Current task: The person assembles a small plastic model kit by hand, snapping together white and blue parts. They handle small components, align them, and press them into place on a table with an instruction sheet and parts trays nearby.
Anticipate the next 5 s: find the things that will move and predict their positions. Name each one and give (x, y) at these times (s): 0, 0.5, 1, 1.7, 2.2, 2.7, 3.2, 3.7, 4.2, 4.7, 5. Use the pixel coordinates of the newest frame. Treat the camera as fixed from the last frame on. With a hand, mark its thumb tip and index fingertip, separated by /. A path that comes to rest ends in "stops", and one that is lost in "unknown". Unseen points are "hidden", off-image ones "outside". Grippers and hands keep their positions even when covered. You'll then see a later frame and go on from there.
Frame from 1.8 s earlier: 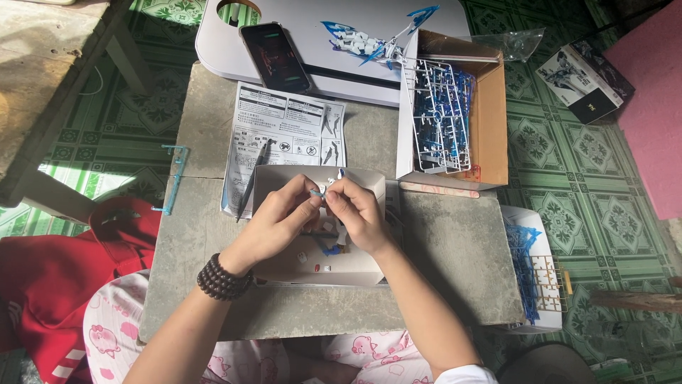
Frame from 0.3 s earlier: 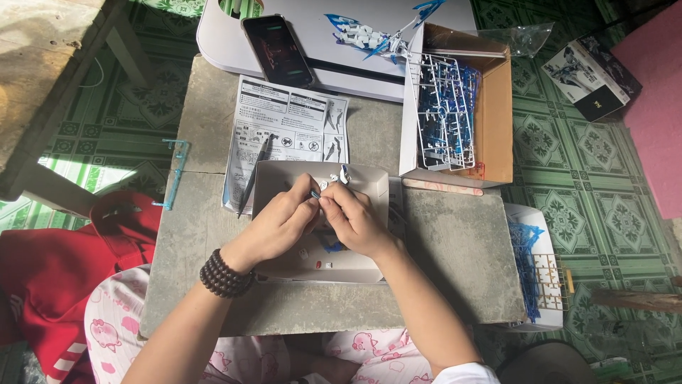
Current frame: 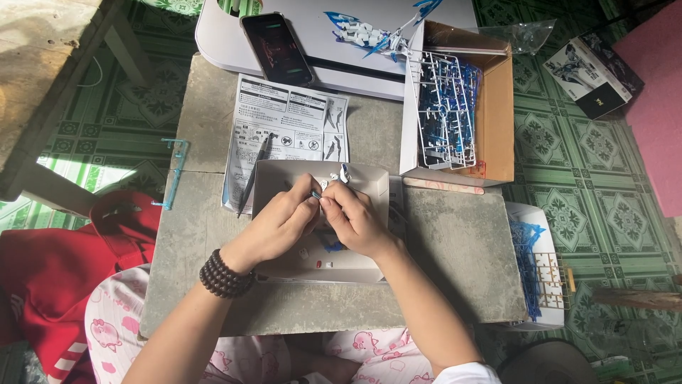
small light-blue model part: (315, 194) (316, 196) (316, 196) (316, 197) (317, 199) (314, 200) (317, 198) (329, 198) (330, 195) (324, 194) (319, 194)
right hand: (325, 196)/(324, 211) (324, 199)/(322, 210) (324, 197)/(321, 210) (325, 198)/(324, 212) (324, 200)/(322, 212) (322, 200)/(321, 213) (328, 196)/(326, 214) (340, 194)/(329, 208) (337, 189)/(334, 207) (322, 203)/(316, 179) (315, 207)/(314, 183)

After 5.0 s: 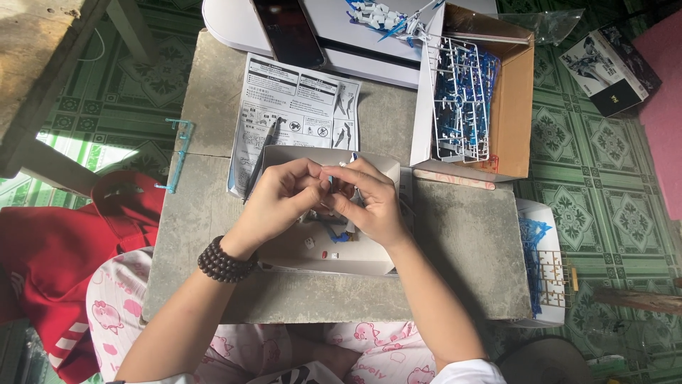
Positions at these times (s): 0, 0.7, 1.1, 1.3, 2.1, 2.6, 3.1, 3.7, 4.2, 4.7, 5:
small light-blue model part: (329, 181) (330, 185) (330, 185) (336, 181) (358, 168) (363, 162) (384, 150) (450, 181) (438, 192) (422, 175) (420, 167)
shallow cardboard parts tray: (329, 212) (329, 212) (329, 212) (329, 212) (329, 212) (325, 211) (326, 214) (345, 213) stops
left hand: (323, 191)/(330, 187) (321, 196)/(328, 189) (320, 193)/(328, 189) (328, 186)/(332, 185) (306, 176)/(310, 168) (293, 173)/(291, 173) (295, 183)/(294, 182) (323, 376)/(345, 360) unknown
right hand: (324, 196)/(324, 170) (322, 195)/(322, 171) (320, 197)/(320, 172) (338, 192)/(330, 169) (368, 172)/(350, 157) (372, 167)/(356, 152) (394, 152)/(378, 139) (458, 187)/(446, 175) (433, 197)/(439, 181) (417, 183)/(424, 166) (412, 177)/(420, 163)

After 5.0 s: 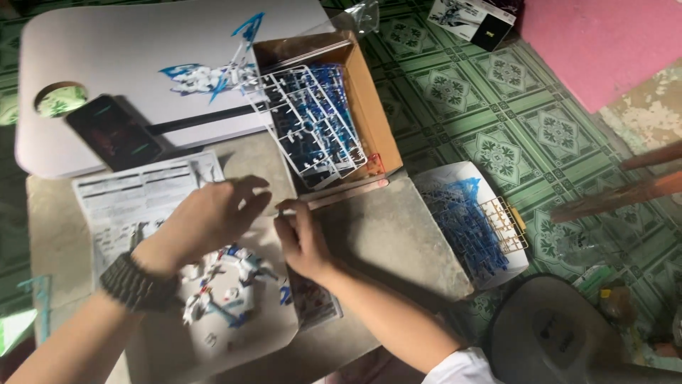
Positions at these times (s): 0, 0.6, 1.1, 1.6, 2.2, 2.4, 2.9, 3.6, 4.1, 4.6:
small light-blue model part: (281, 212) (283, 220) (282, 207) (273, 221) (274, 218) (271, 226) (259, 251) (229, 247) (234, 257) (238, 261)
black hobby knife: (128, 261) (128, 261) (128, 261) (170, 255) (177, 277) (185, 297) (161, 307) (157, 351) (155, 350) (161, 350)
left hand: (261, 201)/(266, 193) (287, 134)/(287, 138) (132, 301)/(146, 283) (182, 270)/(147, 267) (182, 283)/(193, 265) (195, 298)/(207, 291) (182, 297)/(190, 275) (197, 292)/(220, 273) (198, 293)/(219, 281) (199, 294)/(222, 273)
right hand: (279, 224)/(278, 209) (279, 232)/(281, 216) (282, 210)/(279, 206) (277, 222)/(271, 221) (279, 197)/(268, 208) (272, 225)/(267, 221) (261, 253)/(261, 249) (239, 252)/(230, 245) (241, 255)/(234, 255) (246, 259)/(238, 254)

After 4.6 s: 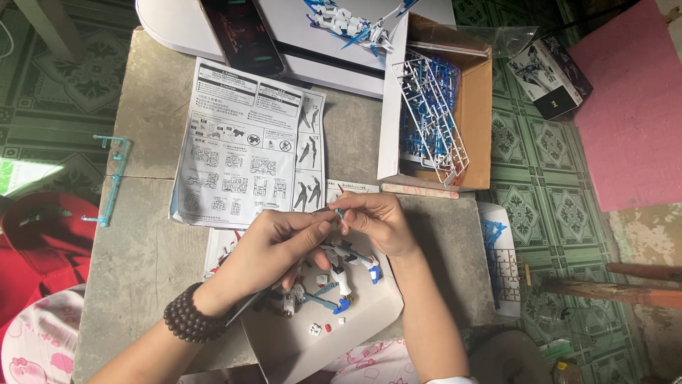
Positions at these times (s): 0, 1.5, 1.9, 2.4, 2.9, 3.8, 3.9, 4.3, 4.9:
small light-blue model part: (340, 213) (338, 215) (337, 217) (337, 217) (322, 244) (308, 265) (308, 265) (308, 265) hidden
black hobby knife: (275, 273) (276, 269) (276, 268) (275, 268) (271, 247) (282, 251) (256, 242) (213, 193) (312, 181)
partly built white and blue robot figure: (335, 257) (335, 257) (335, 257) (335, 257) (335, 257) (333, 216) (333, 214) (327, 226) (306, 224)
white and red shoulder armor piece: hidden hidden hidden hidden hidden (352, 176) (355, 175) (351, 187) (338, 204)
left hand: (322, 233)/(334, 221) (323, 229)/(329, 225) (322, 232)/(325, 232) (323, 227)/(328, 233) (298, 200)/(307, 205) (283, 186)/(296, 190) (264, 169)/(279, 173) (193, 147)/(203, 125) (299, 218)/(308, 181)
right hand: (345, 214)/(337, 206) (338, 223)/(331, 210) (339, 225)/(329, 212) (338, 223)/(327, 214) (320, 256)/(318, 246) (333, 205)/(340, 161) (339, 201)/(344, 161) (334, 213)/(335, 181) (312, 221)/(332, 197)

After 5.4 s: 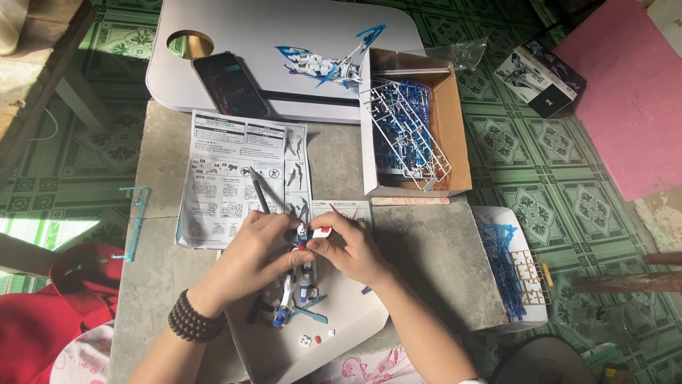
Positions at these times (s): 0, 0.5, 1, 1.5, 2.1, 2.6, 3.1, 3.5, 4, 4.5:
partly built white and blue robot figure: (298, 267) (295, 271) (281, 262) (273, 243) (285, 264) (282, 266) (283, 266) (194, 195) (244, 193) (244, 193)
white and red shoulder armor piece: (322, 233) (327, 239) (348, 224) (333, 226) (319, 229) (312, 227) (310, 228) (308, 232) (314, 213) (310, 226)
left hand: (314, 260)/(300, 230) (316, 259)/(306, 243) (297, 243)/(299, 230) (268, 210)/(288, 208) (314, 244)/(314, 232) (309, 235)/(311, 230) (304, 225)/(310, 221) (151, 170)/(159, 167) (236, 181)/(211, 145) (301, 230)/(302, 227)
right hand: (308, 239)/(311, 228) (320, 246)/(321, 238) (364, 223)/(348, 220) (344, 206)/(324, 224) (327, 216)/(315, 215) (319, 224)/(306, 222) (316, 236)/(307, 222) (311, 239)/(304, 226) (316, 222)/(313, 208) (310, 235)/(308, 223)

